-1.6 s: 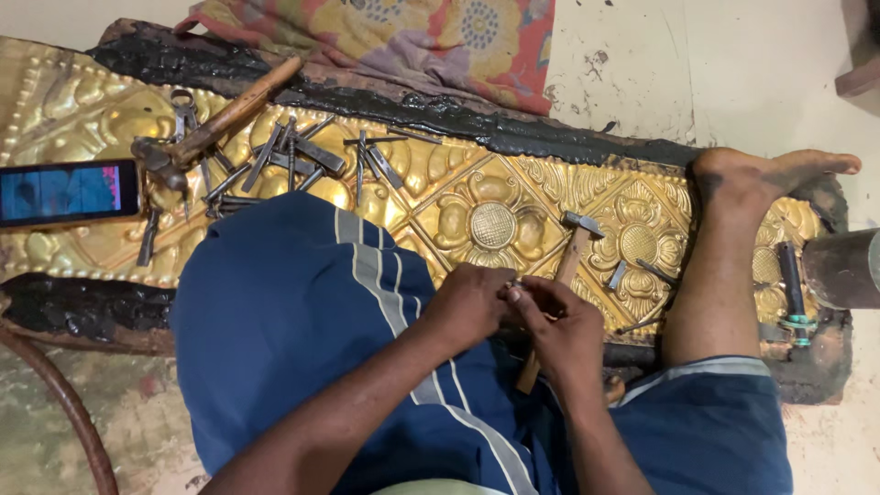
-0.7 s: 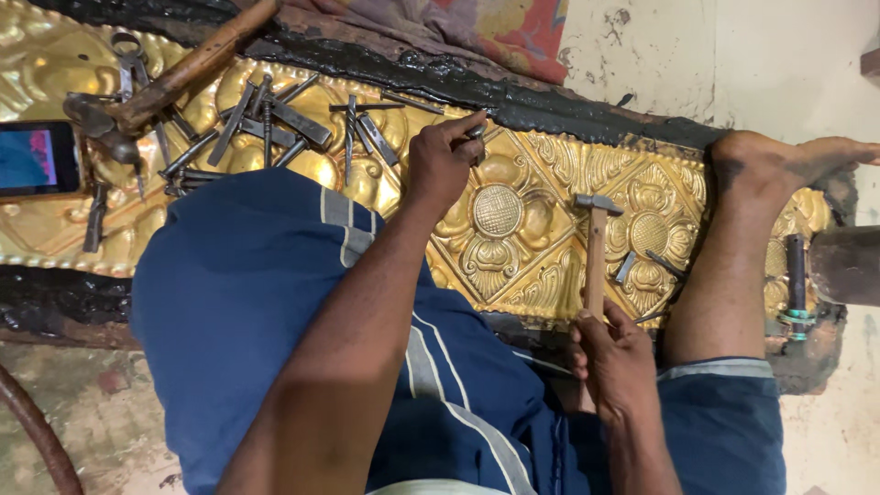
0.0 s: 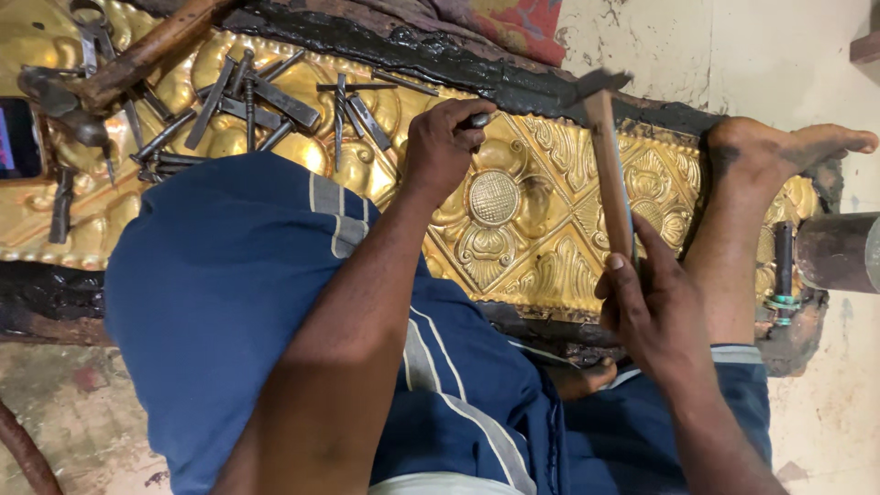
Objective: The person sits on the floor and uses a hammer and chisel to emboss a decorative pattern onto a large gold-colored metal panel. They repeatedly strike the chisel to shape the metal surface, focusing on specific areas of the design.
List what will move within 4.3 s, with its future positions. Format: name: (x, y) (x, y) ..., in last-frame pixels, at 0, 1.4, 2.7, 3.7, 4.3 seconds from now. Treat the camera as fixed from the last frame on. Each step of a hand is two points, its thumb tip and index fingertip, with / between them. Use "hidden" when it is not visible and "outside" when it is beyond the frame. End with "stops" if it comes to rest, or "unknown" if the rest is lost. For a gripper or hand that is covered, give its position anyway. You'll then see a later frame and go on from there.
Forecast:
small hammer with light wooden handle: (612, 186) (564, 158) (543, 181) (587, 179) (640, 205)
steel chisel with round shiny head: (474, 122) (468, 127) (470, 134) (479, 145) (451, 117)
left hand: (482, 134)/(491, 104) (474, 133)/(472, 82) (472, 142)/(473, 95) (477, 146)/(475, 95) (467, 129)/(459, 97)
right hand: (614, 260)/(628, 215) (600, 244)/(598, 181) (601, 255)/(627, 197) (606, 268)/(611, 223) (598, 303)/(628, 265)

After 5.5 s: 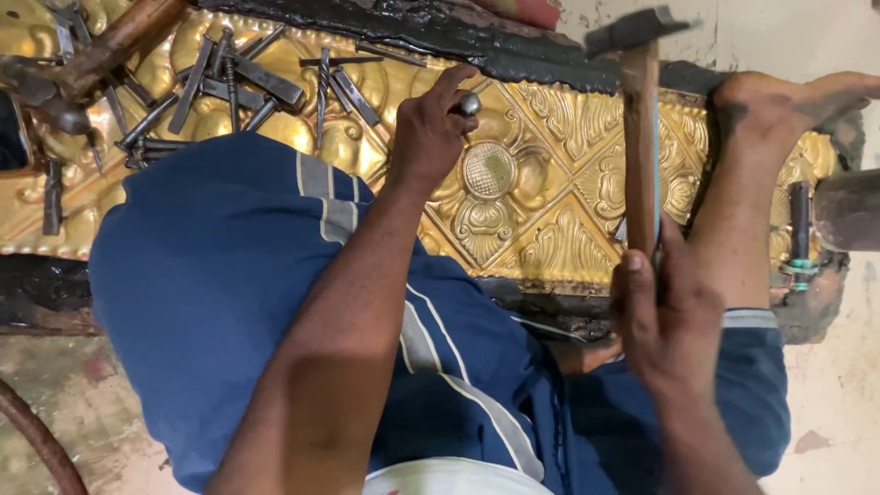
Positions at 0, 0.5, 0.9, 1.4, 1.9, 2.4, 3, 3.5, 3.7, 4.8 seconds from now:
small hammer with light wooden handle: (642, 151) (555, 167) (541, 181) (563, 180) (623, 190) (582, 177) (668, 146) (594, 160) (610, 134) (671, 85)
steel chisel with round shiny head: (466, 106) (469, 118) (468, 117) (473, 130) (444, 70) (470, 108) (456, 93) (457, 85) (466, 90) (457, 91)
left hand: (463, 114)/(472, 65) (467, 120)/(473, 68) (467, 122)/(476, 71) (466, 126)/(485, 78) (463, 91)/(457, 51) (472, 114)/(482, 84) (463, 106)/(472, 72) (455, 99)/(473, 63) (464, 98)/(479, 70) (459, 102)/(460, 53)
right hand: (639, 269)/(656, 226) (574, 245)/(582, 226) (557, 244)/(568, 223) (573, 257)/(580, 240) (583, 272)/(588, 261) (594, 255)/(608, 223) (622, 247)/(644, 206) (599, 234)/(617, 199) (609, 210)/(631, 161) (640, 212)/(637, 172)

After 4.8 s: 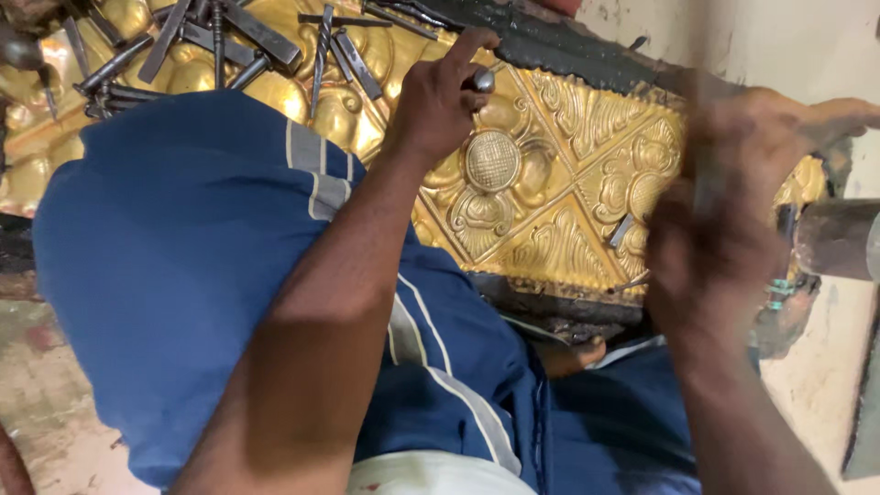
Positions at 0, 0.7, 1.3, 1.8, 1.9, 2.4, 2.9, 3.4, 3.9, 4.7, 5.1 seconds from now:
small hammer with light wooden handle: (703, 103) (561, 123) (805, 215) (659, 235) (624, 237) (612, 236) (645, 217) (581, 230) (579, 217) (586, 213) (671, 278)
steel chisel with round shiny head: (480, 83) (475, 86) (473, 94) (482, 14) (491, 32) (496, 109) (492, 119) (490, 120) (480, 122) (484, 139) (491, 142)
left hand: (479, 95)/(489, 42) (471, 91)/(480, 32) (468, 102)/(479, 53) (480, 26)/outside (479, 57)/(496, 26) (485, 112)/(508, 102) (486, 121)/(502, 106) (484, 121)/(496, 108) (475, 125)/(481, 114) (469, 131)/(481, 126) (481, 126)/(476, 132)
right hand: (652, 231)/(656, 190) (592, 213)/(601, 145) (586, 246)/(593, 215) (591, 297)/(590, 277) (574, 312)/(566, 303) (571, 314)/(560, 319) (591, 289)/(589, 289) (554, 281)/(561, 287) (571, 290)/(583, 288) (569, 284)/(576, 280) (612, 295)/(590, 297)

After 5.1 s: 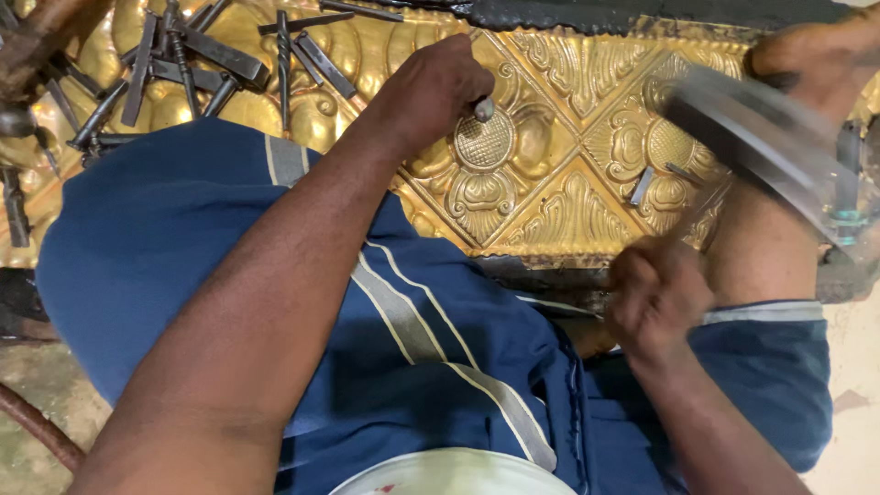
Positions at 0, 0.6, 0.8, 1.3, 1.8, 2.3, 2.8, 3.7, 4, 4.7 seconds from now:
small hammer with light wooden handle: (701, 213) (572, 162) (566, 196) (611, 165) (706, 228) (571, 150) (711, 180) (604, 171) (608, 131) (819, 16)
steel chisel with round shiny head: (483, 109) (471, 109) (471, 109) (466, 84) (469, 95) (463, 106) outside (444, 19) (449, 40) (452, 68)
left hand: (469, 95)/(464, 102) (470, 84)/(457, 98) (468, 97)/(454, 106) (447, 84)/(453, 79) (455, 95)/(459, 83) (451, 81)/(450, 84) (435, 1)/outside (458, 39)/(459, 7) (456, 59)/(468, 22) (457, 82)/(451, 9)
right hand: (636, 244)/(615, 249) (592, 231)/(605, 232) (576, 253)/(583, 244) (599, 227)/(613, 235) (574, 224)/(581, 221) (580, 215)/(590, 215) (636, 234)/(637, 225) (594, 246)/(601, 217) (608, 218)/(634, 156) (670, 181)/(739, 85)

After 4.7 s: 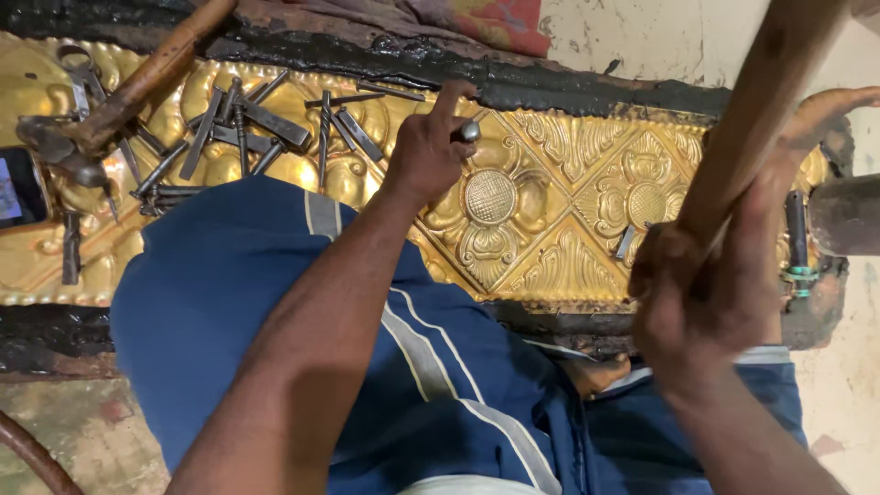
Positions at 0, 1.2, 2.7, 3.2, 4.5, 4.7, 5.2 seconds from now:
small hammer with light wooden handle: (749, 117) (671, 223) (560, 191) (836, 182) (712, 163) (588, 201) (590, 199)
steel chisel with round shiny head: (466, 133) (469, 103) (503, 131) (497, 127) (497, 139) (502, 142) (499, 154)
left hand: (469, 144)/(468, 88) (481, 122)/(476, 96) (499, 129)/(509, 102) (494, 137)/(504, 106) (487, 148)/(505, 120) (489, 144)/(509, 123) (488, 149)/(513, 124)
right hand: (651, 231)/(698, 162) (622, 273)/(619, 256) (577, 251)/(589, 209) (760, 223)/(732, 248) (677, 266)/(689, 244) (628, 252)/(643, 222) (607, 251)/(619, 229)

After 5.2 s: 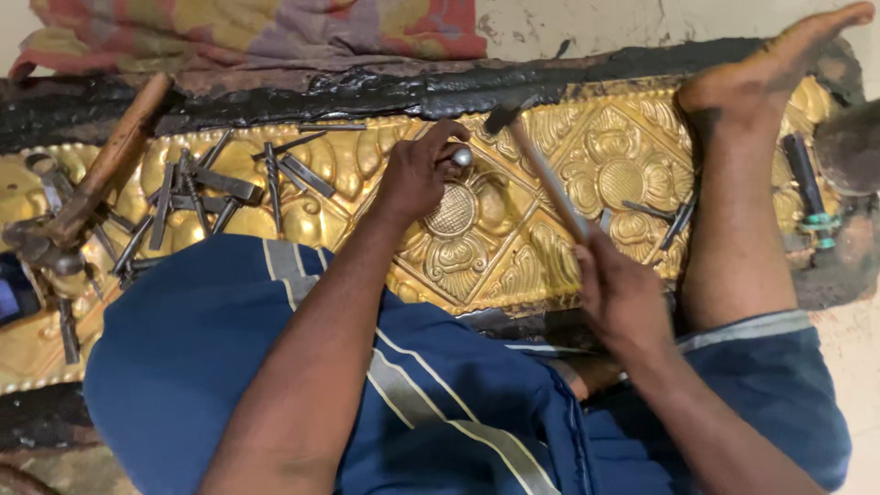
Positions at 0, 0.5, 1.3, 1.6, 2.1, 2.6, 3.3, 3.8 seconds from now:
small hammer with light wooden handle: (550, 186) (603, 185) (621, 161) (527, 209) (811, 253) (857, 262) (581, 161) (591, 159)
steel chisel with round shiny head: (461, 159) (437, 109) (458, 153) (463, 159) (467, 168) (458, 166) (460, 157) (466, 160)
left hand: (450, 158)/(464, 128) (440, 131)/(442, 92) (451, 159)/(469, 125) (459, 163)/(474, 127) (460, 175)/(476, 135) (453, 176)/(474, 128) (455, 170)/(465, 118) (466, 167)/(469, 118)
right hand: (580, 236)/(588, 210) (603, 262)/(618, 233) (641, 250)/(652, 218) (563, 284)/(562, 230) (635, 264)/(652, 227) (723, 270)/(724, 257) (613, 238)/(621, 177) (629, 240)/(639, 193)

